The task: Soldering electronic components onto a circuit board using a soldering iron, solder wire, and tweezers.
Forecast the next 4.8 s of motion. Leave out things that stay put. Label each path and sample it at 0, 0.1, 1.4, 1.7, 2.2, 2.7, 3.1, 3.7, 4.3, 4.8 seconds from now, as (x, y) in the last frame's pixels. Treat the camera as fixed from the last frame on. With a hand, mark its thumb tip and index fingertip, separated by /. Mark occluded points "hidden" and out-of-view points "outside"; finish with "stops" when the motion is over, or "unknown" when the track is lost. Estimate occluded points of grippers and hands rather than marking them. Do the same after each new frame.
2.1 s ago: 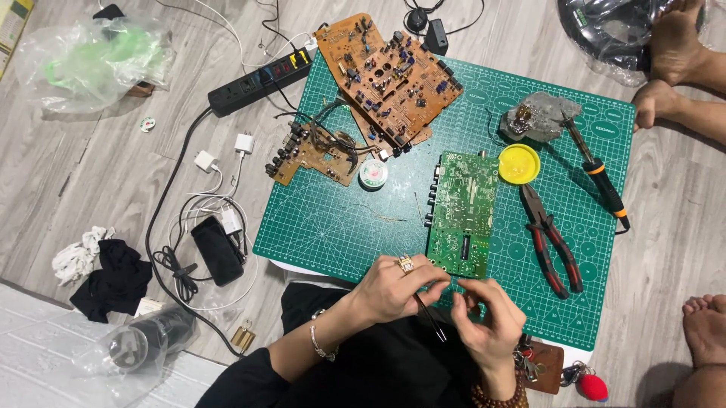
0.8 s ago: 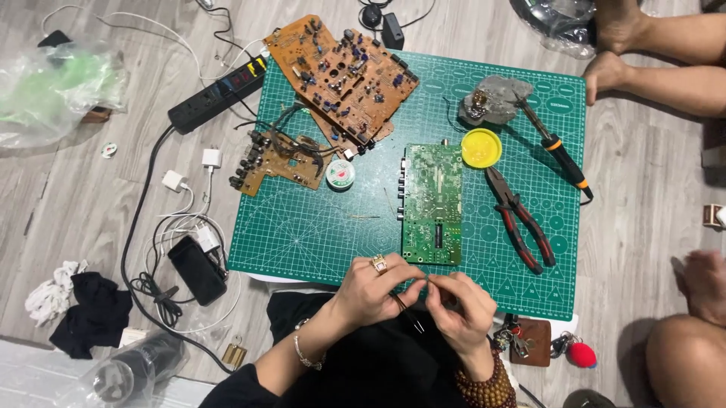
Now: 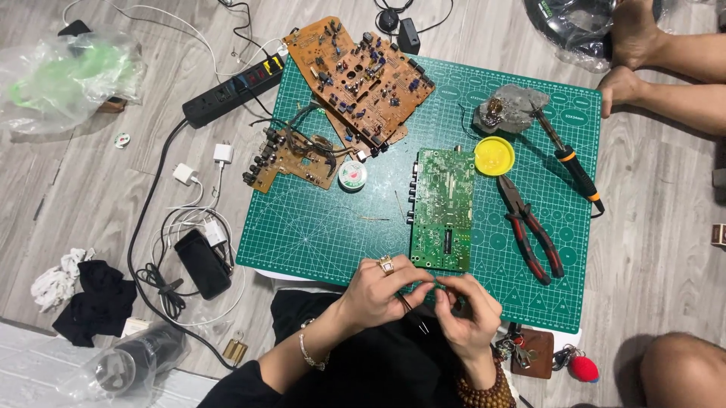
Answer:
black tweezers: (412, 312) (412, 312) (410, 319) (404, 310) (402, 297) (413, 316) (420, 319) (421, 317) (414, 316) (407, 293)
right hand: (436, 292)/(440, 280) (436, 292)/(440, 280) (438, 299)/(437, 294) (437, 298)/(441, 292) (446, 292)/(447, 290) (436, 283)/(437, 285) (433, 287)/(436, 289) (432, 291)/(431, 295) (438, 290)/(437, 297) (435, 288)/(434, 289)

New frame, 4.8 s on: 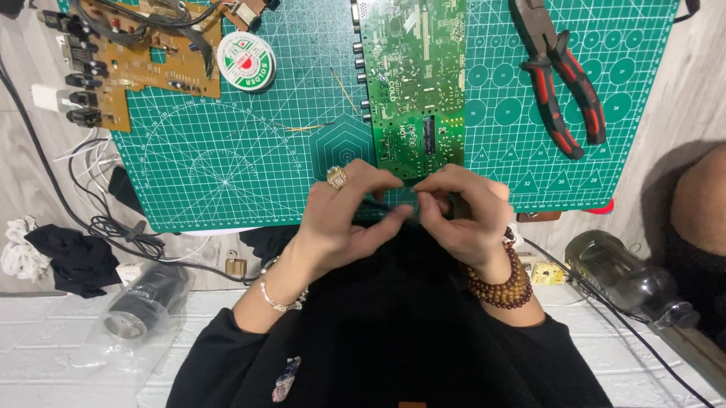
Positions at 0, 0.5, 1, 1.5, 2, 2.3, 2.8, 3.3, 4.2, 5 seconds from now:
black tweezers: (374, 215) (359, 190) (342, 180) (335, 179) (343, 181) (343, 180) (339, 178) (340, 176) stops
tiny electronic component: (413, 189) (409, 187) (390, 194) (391, 204) (390, 209) stops
left hand: (405, 202)/(402, 183) (364, 192)/(369, 181) (366, 184)/(361, 169) (356, 180)/(350, 158) (362, 176)/(359, 165) (362, 173)/(359, 166) (353, 178)/(356, 171) (354, 178)/(358, 173) (358, 178)/(361, 169) (357, 182)/(364, 169)
right hand: (420, 188)/(419, 192) (417, 193)/(413, 193) (392, 201)/(388, 198) (407, 203)/(399, 205) (405, 199)/(395, 203) (404, 198)/(396, 203) (399, 202)/(397, 204) (398, 203)/(396, 204) (392, 216)/(383, 193) (392, 210)/(384, 197)

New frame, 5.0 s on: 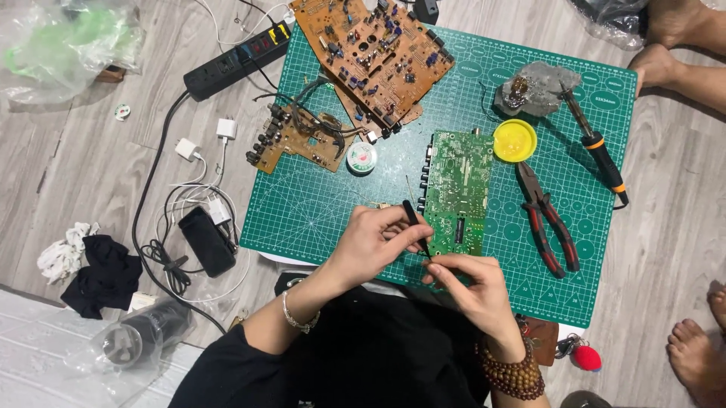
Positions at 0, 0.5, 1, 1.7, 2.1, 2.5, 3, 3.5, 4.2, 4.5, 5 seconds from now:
black tweezers: (417, 229) (419, 232) (414, 236) (415, 221) (438, 183) (419, 177) (431, 175) (455, 180) (444, 198) (446, 201) (448, 206)
black and orange soldering iron: (593, 142) (593, 142) (593, 142) (593, 142) (593, 142) (593, 142) (590, 152) (594, 202) (528, 217) (521, 209) (518, 209)
tiny electronic component: (431, 261) (431, 264) (428, 267) (433, 251) (449, 211) (438, 207) (444, 204) hidden hidden hidden hidden
left hand: (425, 234)/(428, 231) (427, 238)/(431, 234) (425, 235)/(425, 235) (428, 222)/(429, 224) (449, 186)/(452, 186) (426, 179)/(429, 179) (439, 177)/(442, 175) (464, 186)/(462, 188) (451, 207)/(450, 203) stops
right hand: (430, 270)/(427, 262) (430, 275)/(426, 269) (427, 277)/(424, 273) (467, 254)/(467, 248) (512, 270)/(517, 267) (608, 232)/(579, 207) (615, 164)/(590, 170) (610, 230)/(605, 237) (545, 276)/(532, 276) (539, 274)/(530, 275) (536, 275)/(527, 275)

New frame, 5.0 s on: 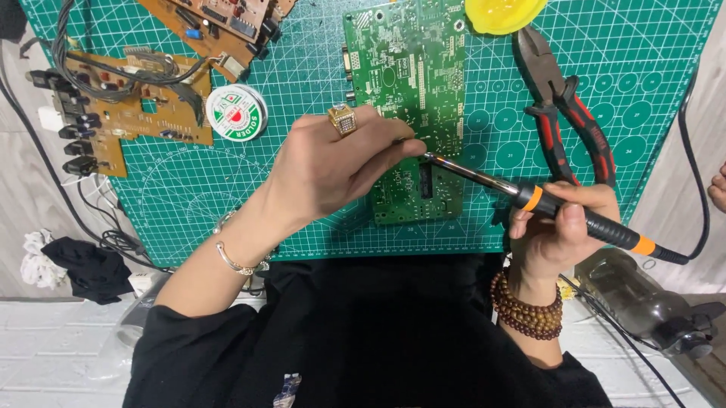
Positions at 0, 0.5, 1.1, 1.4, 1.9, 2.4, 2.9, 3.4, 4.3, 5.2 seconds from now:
black and orange soldering iron: (534, 199) (528, 194) (526, 191) (521, 188) stops

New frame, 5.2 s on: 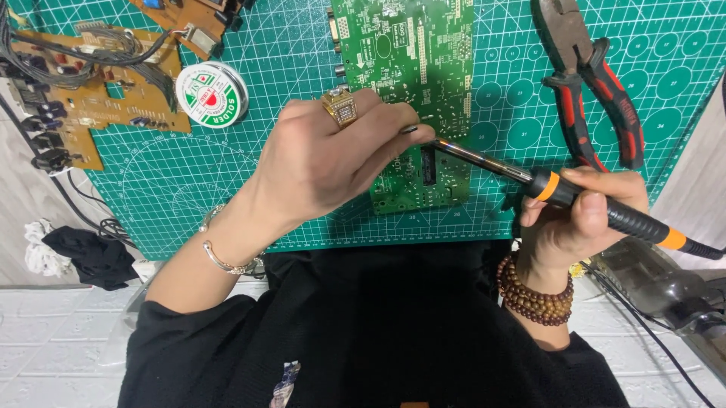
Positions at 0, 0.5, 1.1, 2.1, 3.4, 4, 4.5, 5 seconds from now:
black tweezers: (410, 129) (404, 133) (379, 115) (376, 112) (371, 108) outside outside outside
black and orange soldering iron: (549, 187) (584, 178) outside outside outside outside outside outside
left hand: (423, 129)/(408, 122) (420, 131)/(407, 126) (402, 122)/(396, 117) (403, 118)/(396, 117) (392, 116)/(389, 117) outside outside outside
right hand: (598, 197)/(582, 182) (643, 193)/(621, 179) outside outside outside outside outside outside

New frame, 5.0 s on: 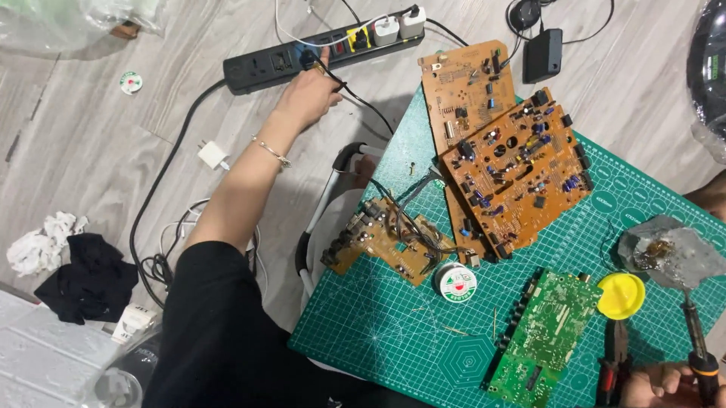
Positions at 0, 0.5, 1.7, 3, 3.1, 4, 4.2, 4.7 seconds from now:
black tweezers: (338, 88) (315, 101) (525, 299) (527, 284) (528, 286) (543, 325) (538, 318) (528, 312)
black and orange soldering iron: (703, 364) (693, 351) (694, 374) outside outside (715, 370) (706, 374) (688, 385)
left hand: (336, 99)/(331, 95) (320, 114)/(307, 109) (542, 302)/(526, 296) (542, 286)/(531, 279) (542, 287)/(532, 281) (559, 330)/(551, 325) (552, 327)/(544, 320) (544, 318)/(537, 307)
right hand: (725, 394)/(709, 371) (723, 378)/(705, 363) outside/(718, 397) outside outside outside outside outside/(721, 401)

